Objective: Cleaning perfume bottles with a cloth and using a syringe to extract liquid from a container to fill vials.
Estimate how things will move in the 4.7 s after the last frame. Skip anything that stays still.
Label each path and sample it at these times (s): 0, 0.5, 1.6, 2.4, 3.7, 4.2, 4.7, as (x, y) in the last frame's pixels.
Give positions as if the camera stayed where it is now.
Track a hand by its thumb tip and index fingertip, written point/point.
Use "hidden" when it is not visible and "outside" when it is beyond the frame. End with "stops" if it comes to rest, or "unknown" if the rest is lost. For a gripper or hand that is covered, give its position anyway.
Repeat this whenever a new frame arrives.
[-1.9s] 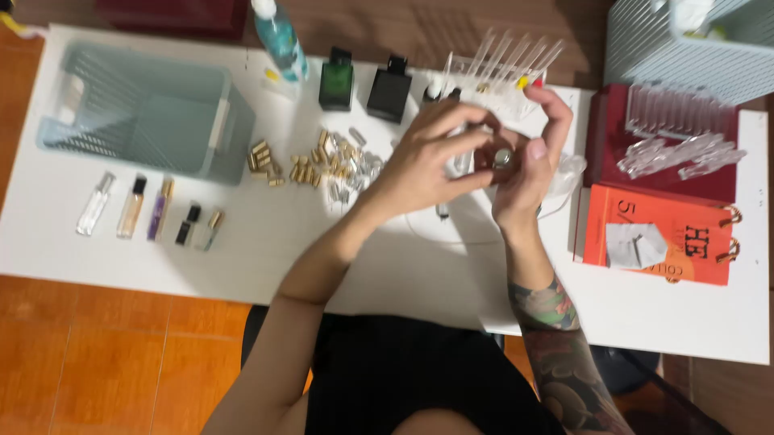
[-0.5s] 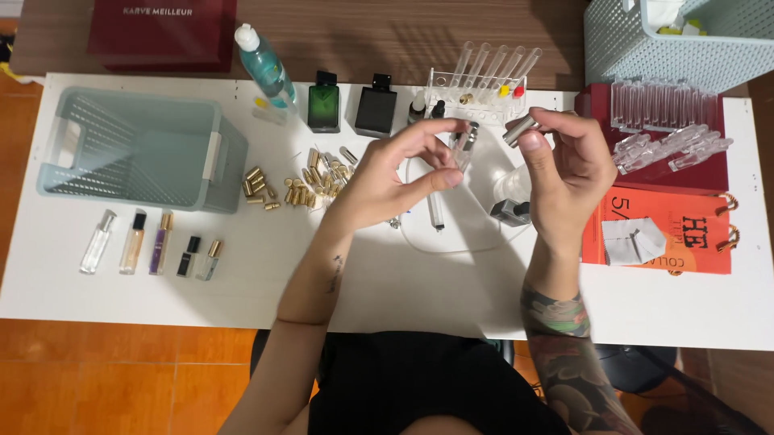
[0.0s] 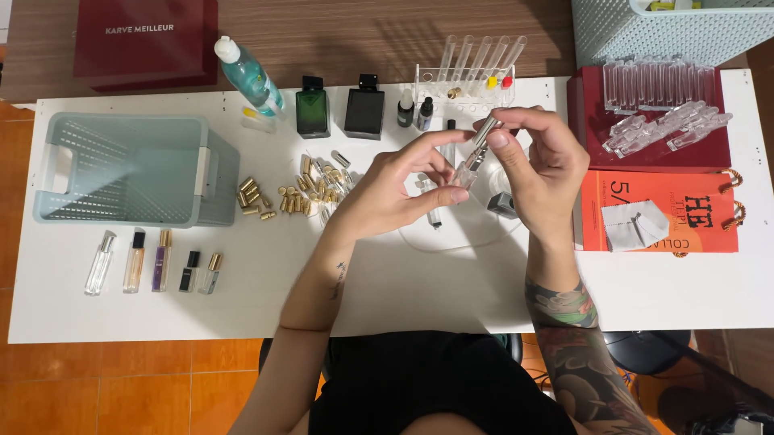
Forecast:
small clear glass perfume bottle: (467, 173) (459, 158) (457, 179) (448, 167) (475, 155) stops
silver bottle cap: (486, 130) (468, 132) (467, 143) (448, 129) (474, 117) (472, 119) (477, 123)
white cleaning cloth: (635, 225) (635, 225) (635, 225) (635, 225) (635, 225) (664, 205) (644, 210)
left hand: (464, 200)/(468, 135) (461, 188)/(451, 113) (463, 218)/(453, 113) (459, 192)/(455, 104) (478, 174)/(481, 102) (479, 175)/(482, 101) (483, 181)/(486, 105)
right hand: (492, 136)/(500, 116) (445, 212)/(472, 113) (446, 205)/(475, 125) (511, 227)/(592, 137) (643, 224)/(652, 225) (650, 227)/(653, 227) (650, 221)/(655, 224)

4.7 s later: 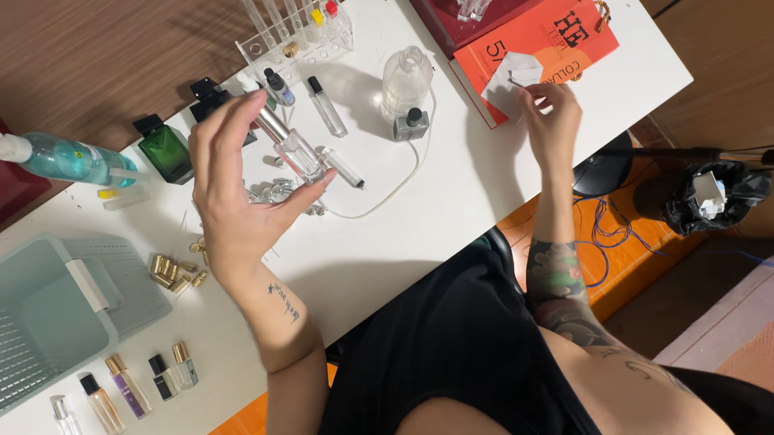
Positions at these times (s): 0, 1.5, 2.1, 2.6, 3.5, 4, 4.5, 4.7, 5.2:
small clear glass perfume bottle: (301, 160) (287, 195) hidden hidden (298, 143) (302, 141) (306, 138) (299, 137) (279, 135)
silver bottle cap: (272, 124) (261, 161) hidden hidden (285, 122) (292, 122) (288, 115) (277, 113) (250, 105)
white cleaning cloth: (512, 83) (299, 172) (304, 155) (315, 158) (307, 168) (308, 172) (302, 166) (305, 155) (291, 147)
left hand: (328, 169)/(259, 107) (318, 213)/(241, 142) (298, 169)/(278, 103) (303, 165)/(286, 102) (273, 155)/(271, 96) (279, 156)/(280, 97) (280, 151)/(274, 90) (283, 142)/(271, 89) (296, 147)/(225, 85)
right hand: (521, 91)/(527, 91) (338, 126)/(325, 124) (321, 144)/(325, 136) (318, 149)/(312, 136) (313, 160)/(316, 155) (319, 152)/(319, 148) (317, 151)/(319, 150) (315, 132)/(333, 138) (307, 152)/(318, 146)

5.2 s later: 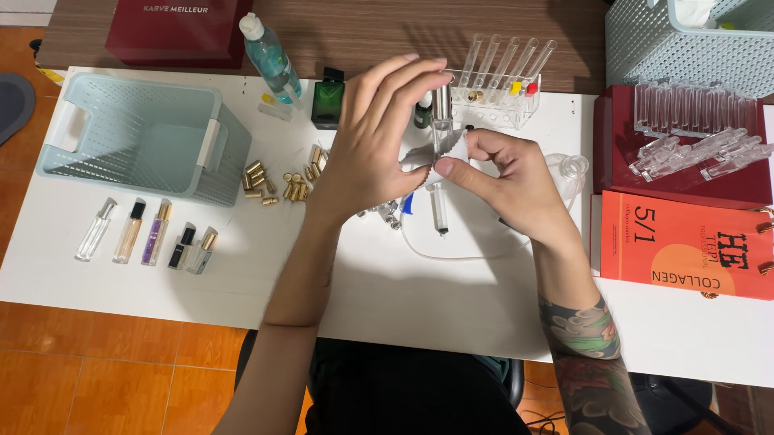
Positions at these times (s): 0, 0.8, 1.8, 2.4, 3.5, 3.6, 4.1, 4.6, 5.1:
small clear glass perfume bottle: (443, 138) (451, 158) hidden hidden hidden hidden hidden hidden hidden
silver bottle cap: (441, 103) (453, 132) (458, 135) (452, 125) hidden hidden hidden hidden hidden
white cleaning cloth: (438, 155) (434, 175) (434, 181) (441, 164) (437, 137) (437, 140) (450, 153) (442, 159) (445, 159)
left hand: (442, 158)/(443, 76) (461, 176)/(463, 108) (457, 165)/(464, 110) (464, 158)/(463, 97) (465, 158)/(449, 86) (465, 159)/(448, 87) (455, 192)/(461, 108) (474, 181)/(464, 112) (453, 161)/(462, 107)
right hand: (443, 169)/(453, 172) (445, 180)/(446, 177) (448, 165)/(445, 160) (455, 162)/(457, 114) (464, 141)/(467, 92) (460, 145)/(451, 113) (457, 145)/(451, 140) (460, 173)/(449, 156) (449, 165)/(447, 153)

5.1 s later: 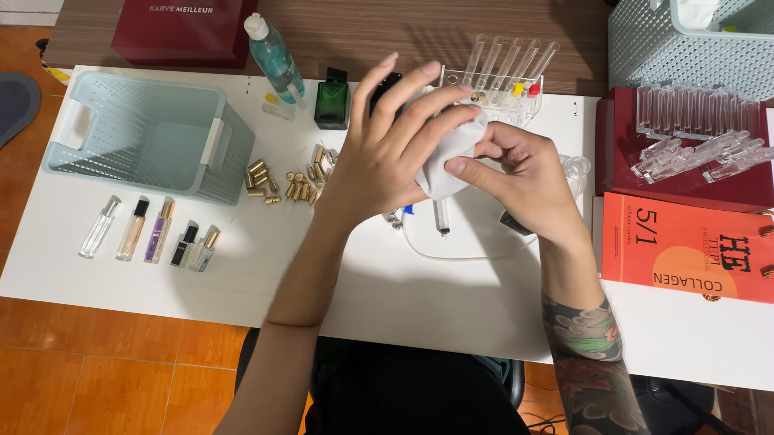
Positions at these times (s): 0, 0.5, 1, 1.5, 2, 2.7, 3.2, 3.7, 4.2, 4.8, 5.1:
small clear glass perfume bottle: hidden hidden hidden hidden hidden hidden hidden (461, 167) (454, 143) (458, 165) (455, 170)
silver bottle cap: hidden (454, 124) hidden hidden hidden (466, 123) (465, 126) (463, 129) (452, 104) (449, 113) (448, 118)
white cleaning cloth: (450, 160) (442, 164) (447, 170) (450, 169) (460, 173) (450, 172) (464, 170) (497, 116) (480, 109) (471, 135) (443, 147)
left hand: (459, 162)/(468, 108) (458, 164)/(463, 107) (470, 180)/(473, 116) (470, 181)/(474, 116) (473, 181)/(481, 118) (477, 182)/(474, 109) (458, 196)/(479, 124) (475, 191)/(469, 108) (462, 167)/(454, 84) (464, 188)/(465, 112) (450, 173)/(457, 100)
right hand: (454, 166)/(452, 154) (456, 180)/(455, 168) (458, 180)/(455, 166) (461, 176)/(457, 167) (469, 171)/(462, 163) (461, 180)/(462, 177) (473, 160)/(464, 150) (492, 125)/(482, 117) (530, 119)/(509, 118) (475, 150)/(465, 127) (458, 171)/(449, 156)

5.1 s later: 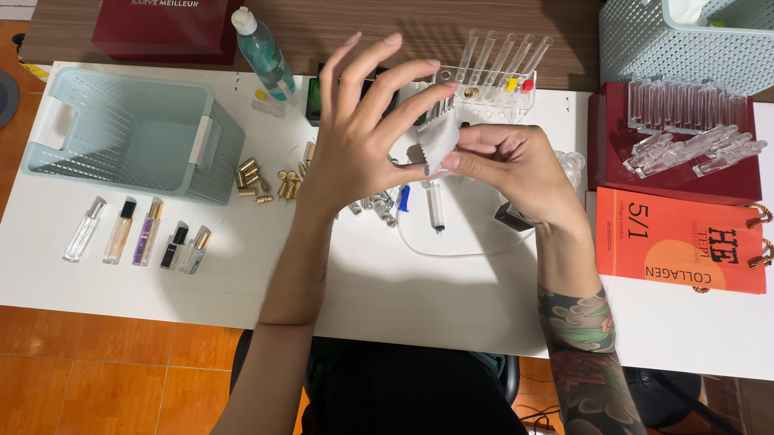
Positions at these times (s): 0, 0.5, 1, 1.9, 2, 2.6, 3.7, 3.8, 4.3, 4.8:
small clear glass perfume bottle: (448, 162) (443, 169) (447, 165) (457, 155) (453, 150) (450, 140) (454, 172) (456, 171) (454, 175) (455, 164)
silver bottle cap: (440, 109) (440, 110) (440, 112) (459, 115) (453, 112) (453, 102) (456, 139) (460, 136) (458, 132) (464, 126)
white cleaning cloth: (435, 139) (445, 142) (429, 139) (477, 127) (473, 130) (440, 129) (440, 150) (439, 151) (435, 158) (435, 149)
left hand: (443, 166)/(449, 90) (446, 181)/(463, 110) (440, 170)/(444, 97) (472, 181)/(466, 90) (469, 177)/(459, 88) (467, 164)/(455, 79) (458, 194)/(467, 114) (461, 191)/(468, 112) (457, 196)/(469, 117) (465, 194)/(462, 106)
right hand: (451, 164)/(442, 148) (450, 153)/(442, 138) (440, 159)/(429, 147) (487, 126)/(483, 101) (495, 138)/(481, 109) (462, 147)/(444, 135) (467, 132)/(454, 137) (479, 126)/(454, 131) (453, 145)/(441, 135) (483, 118)/(454, 120)

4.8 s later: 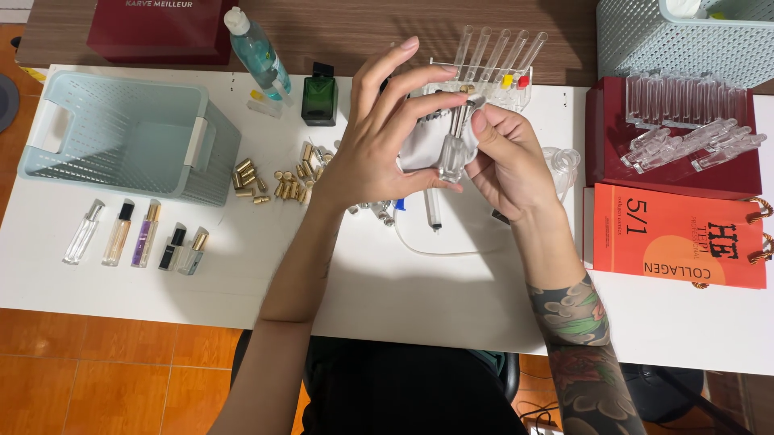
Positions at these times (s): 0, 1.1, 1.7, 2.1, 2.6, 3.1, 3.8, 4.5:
white cleaning cloth: (432, 145) (450, 144) (437, 150) (454, 148) (458, 141) (456, 145) (456, 154) (454, 152)
right hand: (480, 112)/(451, 115) (465, 134)/(447, 124) (481, 120)/(463, 130) (457, 130)/(441, 131) (469, 123)/(450, 127) (471, 112)/(441, 120) (461, 119)/(439, 125) (451, 127)/(436, 126)

